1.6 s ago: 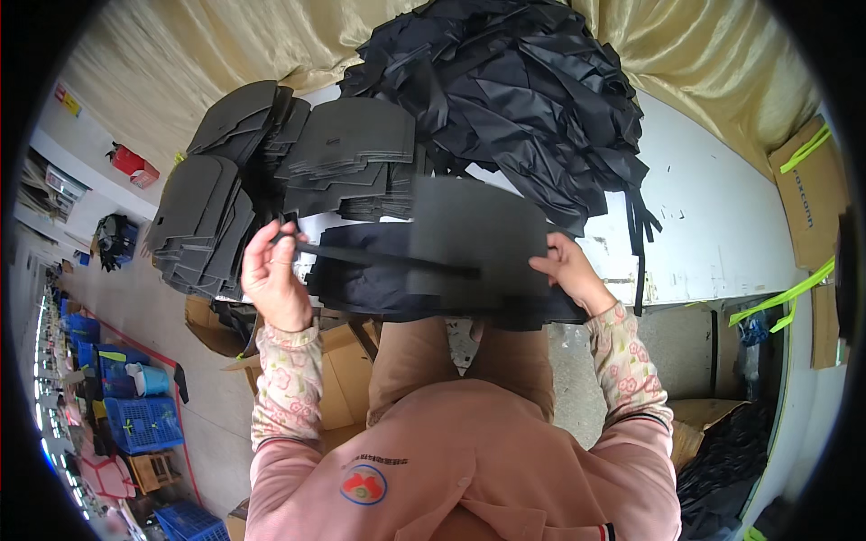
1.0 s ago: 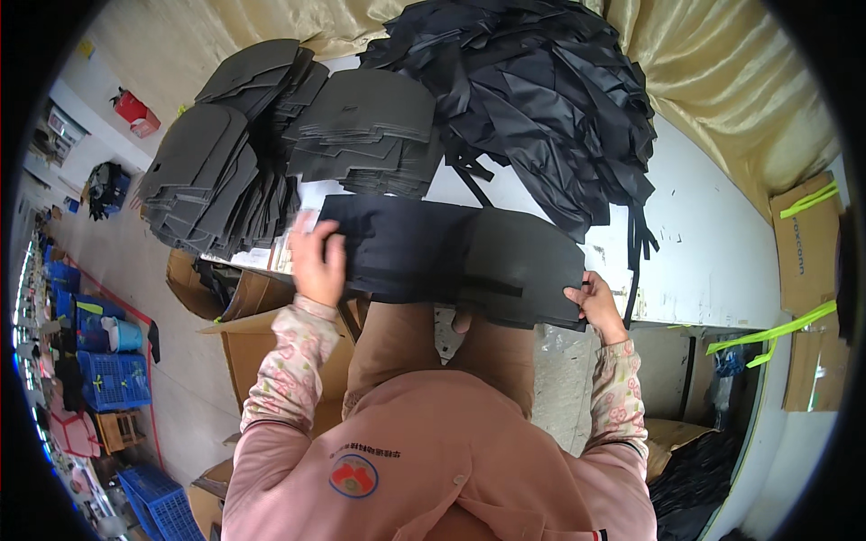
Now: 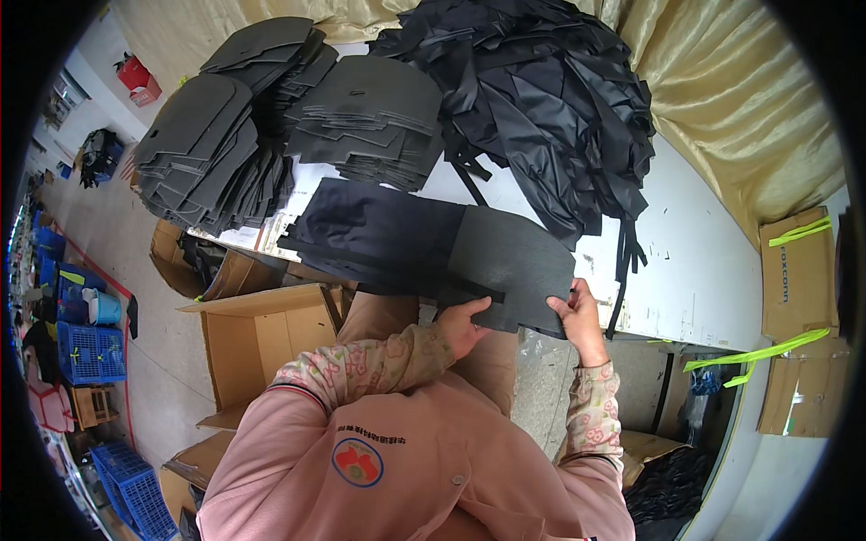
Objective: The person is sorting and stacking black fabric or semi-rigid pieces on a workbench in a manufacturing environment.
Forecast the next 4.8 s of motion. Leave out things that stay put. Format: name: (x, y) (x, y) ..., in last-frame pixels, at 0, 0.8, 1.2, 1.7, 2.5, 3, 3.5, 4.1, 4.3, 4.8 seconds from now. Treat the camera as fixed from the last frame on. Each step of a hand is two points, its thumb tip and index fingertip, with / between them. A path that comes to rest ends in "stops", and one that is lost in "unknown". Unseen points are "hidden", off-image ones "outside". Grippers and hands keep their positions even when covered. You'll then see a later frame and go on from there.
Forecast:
dark gray slotted foam panel: (509, 268) (548, 246) (563, 289) (563, 289) (563, 289) (563, 289) (563, 289) (563, 289) (563, 289) hidden
black fabric piece with strap: hidden (550, 189) (558, 180) (572, 237) (566, 260) (547, 256) (514, 219) (442, 241) (443, 256) (426, 252)
left hand: (490, 299)/(494, 292) (489, 356)/(513, 318) (484, 337)/(507, 292) (566, 205)/(576, 201) (525, 290)/(560, 279) (531, 198)/(595, 214) (384, 252)/(428, 228) (311, 229)/(320, 212) (333, 260)/(330, 229) (332, 246)/(338, 227)
right hand: (551, 301)/(561, 287) (576, 252)/(582, 252) (582, 195)/(588, 197) (604, 210)/(595, 193) (690, 182)/(701, 172) (670, 202)/(683, 186) (674, 176)/(680, 165) (570, 298)/(564, 286) (536, 328)/(538, 311) (513, 303)/(506, 285)

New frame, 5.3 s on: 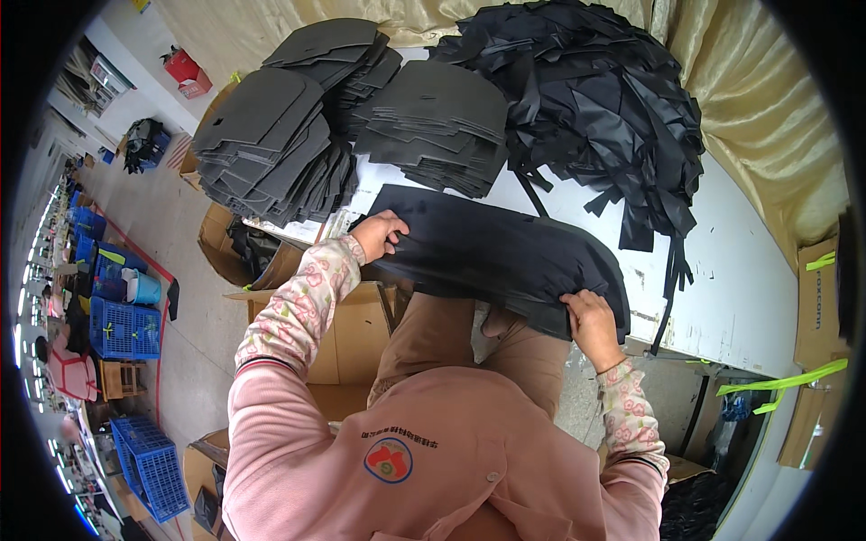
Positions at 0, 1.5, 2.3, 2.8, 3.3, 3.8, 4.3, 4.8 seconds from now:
dark gray slotted foam panel: (444, 95) (444, 95) (444, 95) (448, 98) (508, 91) (576, 207) (541, 232) (577, 280)
black fabric piece with strap: (487, 257) (493, 260) (491, 249) (487, 251) (510, 256) (512, 286) (530, 299) (525, 243)
left hand: (390, 250)/(406, 236) (369, 208)/(359, 198) (493, 204)/(529, 229) (430, 143)/(425, 103) (449, 134)/(460, 102) (481, 219)/(532, 196) (390, 179)/(389, 148) (343, 214)/(336, 199)
right hand: (576, 310)/(567, 301) (551, 338)/(551, 316) (498, 255)/(501, 228) (512, 241)/(507, 240) (517, 218)/(515, 222) (548, 248)/(556, 201) (584, 265)/(585, 249) (602, 310)/(612, 303)

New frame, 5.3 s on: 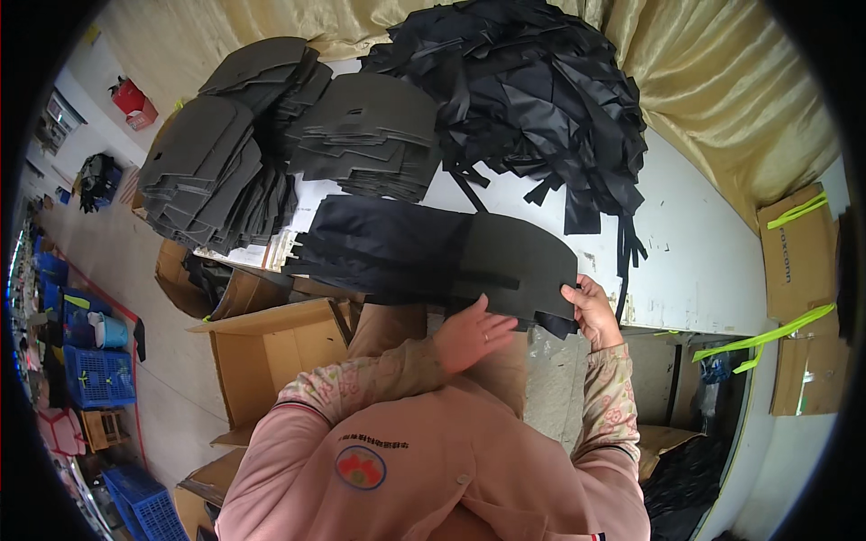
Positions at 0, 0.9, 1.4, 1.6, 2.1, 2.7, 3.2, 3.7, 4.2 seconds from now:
dark gray slotted foam panel: (516, 268) (514, 268) (536, 253) (543, 284) (543, 284) (543, 284) (543, 284) hidden hidden
black fabric piece with strap: hidden hidden hidden (562, 158) (494, 232) (503, 245) (460, 222) (440, 243) (435, 259)
left hand: (486, 299)/(509, 311) (494, 296)/(501, 293) (505, 356)/(528, 316) (491, 353)/(521, 306) (480, 247)/(492, 213) (473, 267)/(486, 255) (369, 228)/(376, 211) (315, 230)/(323, 225) (315, 248)/(333, 240)
right hand: (564, 288)/(565, 278) (554, 295)/(566, 280) (573, 260)/(583, 256) (583, 185)/(593, 188) (515, 218)/(519, 211) (572, 228)/(564, 204) (639, 202)/(632, 194) (573, 299)/(565, 288) (503, 346)/(499, 298)

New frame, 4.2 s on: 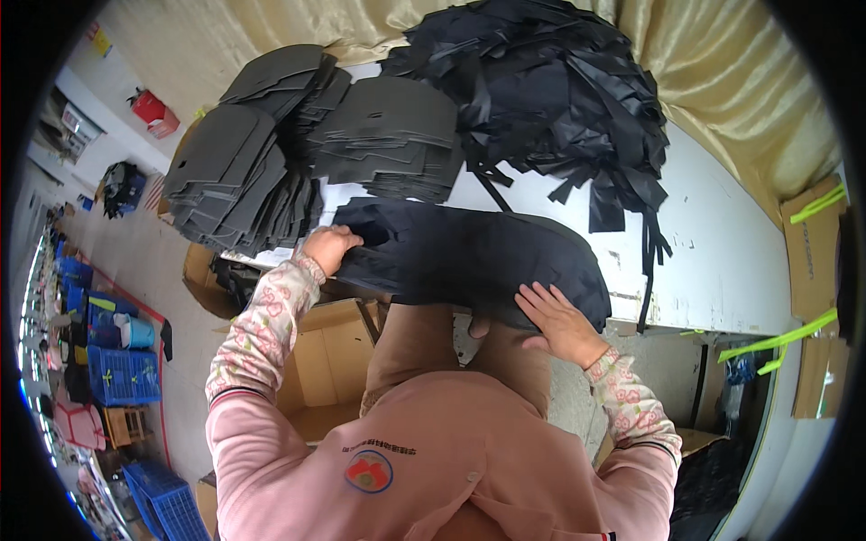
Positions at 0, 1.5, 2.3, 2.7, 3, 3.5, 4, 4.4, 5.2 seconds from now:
dark gray slotted foam panel: (392, 110) (462, 136) (483, 171) (495, 242) (541, 272) (546, 269) (543, 271) (540, 269) (548, 271)
black fabric piece with strap: (460, 260) (454, 259) (471, 282) (420, 265) (453, 255) (459, 248) stops
left hand: (341, 251)/(359, 243) (411, 182)/(409, 144) (399, 224)/(442, 184) (324, 210)/(314, 195) (281, 222)/(274, 220) (492, 321)/(508, 333) (529, 298)/(534, 289) (527, 298)/(531, 287) (515, 351)/(547, 307)
right hand: (528, 346)/(524, 298) (449, 195)/(450, 202) (545, 240)/(527, 205) (553, 268)/(551, 262) (583, 287)/(588, 286) (596, 285)/(594, 281) (593, 294)/(593, 286) (593, 294)/(595, 281) (622, 181)/(640, 161)

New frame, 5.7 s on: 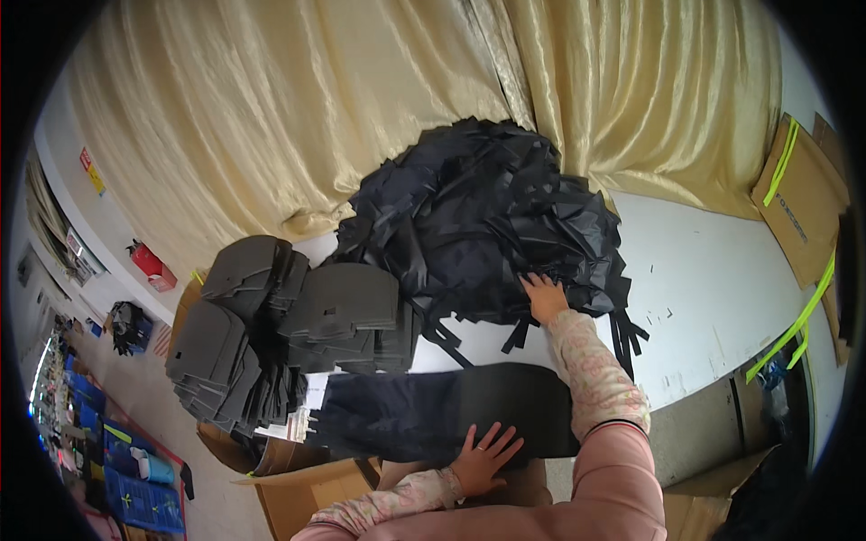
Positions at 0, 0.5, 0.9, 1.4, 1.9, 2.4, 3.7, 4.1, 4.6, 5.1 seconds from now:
black fabric piece with strap: hidden (535, 319) (500, 339) (540, 303) (521, 326) (523, 303) (420, 279) (499, 287) (443, 383) (444, 415)
left hand: (503, 486)/(523, 443) (503, 462)/(517, 425) (480, 422)/(486, 399) (499, 345)/(490, 311) (478, 337)/(469, 321) (492, 347)/(492, 322) (449, 365)/(435, 297) (374, 372)/(370, 358) (297, 401)/(299, 394) (336, 439)/(350, 425)
right hand: (535, 305)/(523, 277) (567, 303)/(566, 300) (562, 353)/(556, 332) (573, 264)/(571, 256) (584, 336)/(591, 318) (560, 276)/(554, 276) (298, 228)/(313, 204) (577, 111)/(574, 109) (608, 360)/(603, 356) (522, 457)/(509, 424)

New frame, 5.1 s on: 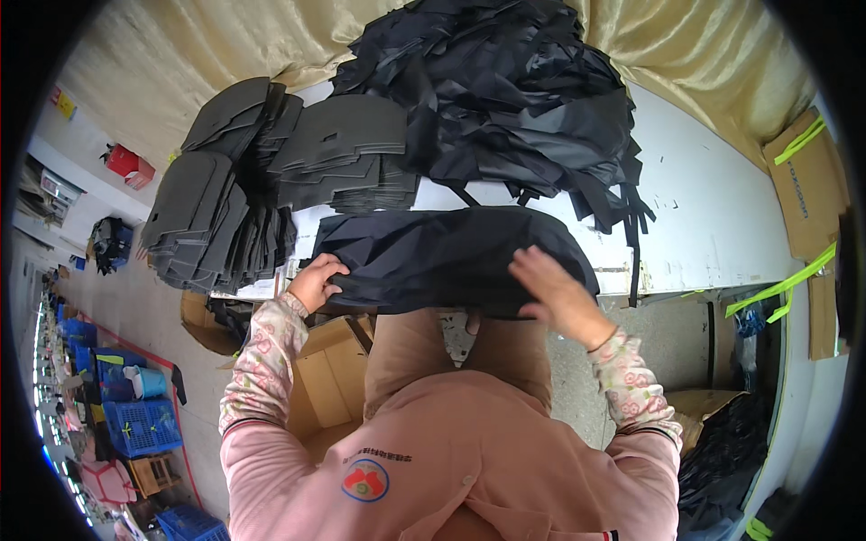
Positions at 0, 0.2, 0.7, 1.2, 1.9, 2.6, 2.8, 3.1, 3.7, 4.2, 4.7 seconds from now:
dark gray slotted foam panel: (346, 128) (346, 128) (346, 128) (349, 125) (382, 135) (423, 187) (479, 234) (524, 262) (526, 257) (519, 261) (518, 262)
black fabric piece with strap: (449, 260) (447, 261) (430, 263) (421, 262) (419, 259) (442, 288) (396, 268) (428, 260) stops
left hand: (329, 291)/(345, 273) (308, 273)/(325, 258) (359, 238)/(351, 236) (329, 146)/(323, 135) (332, 183)/(328, 146) (345, 239)/(333, 182) (269, 227)/(257, 206) (267, 255)/(259, 242) (494, 294)/(514, 292) (507, 294)/(514, 286) (509, 355)/(522, 358)
right hand: (535, 310)/(525, 270) (515, 335)/(503, 290) (355, 262)/(345, 202) (360, 213)/(355, 218) (373, 181)/(372, 187) (501, 210)/(491, 199) (541, 255)/(540, 246) (571, 285)/(576, 274) (581, 277)/(579, 268) (570, 286)/(576, 272) (580, 276)/(583, 266)

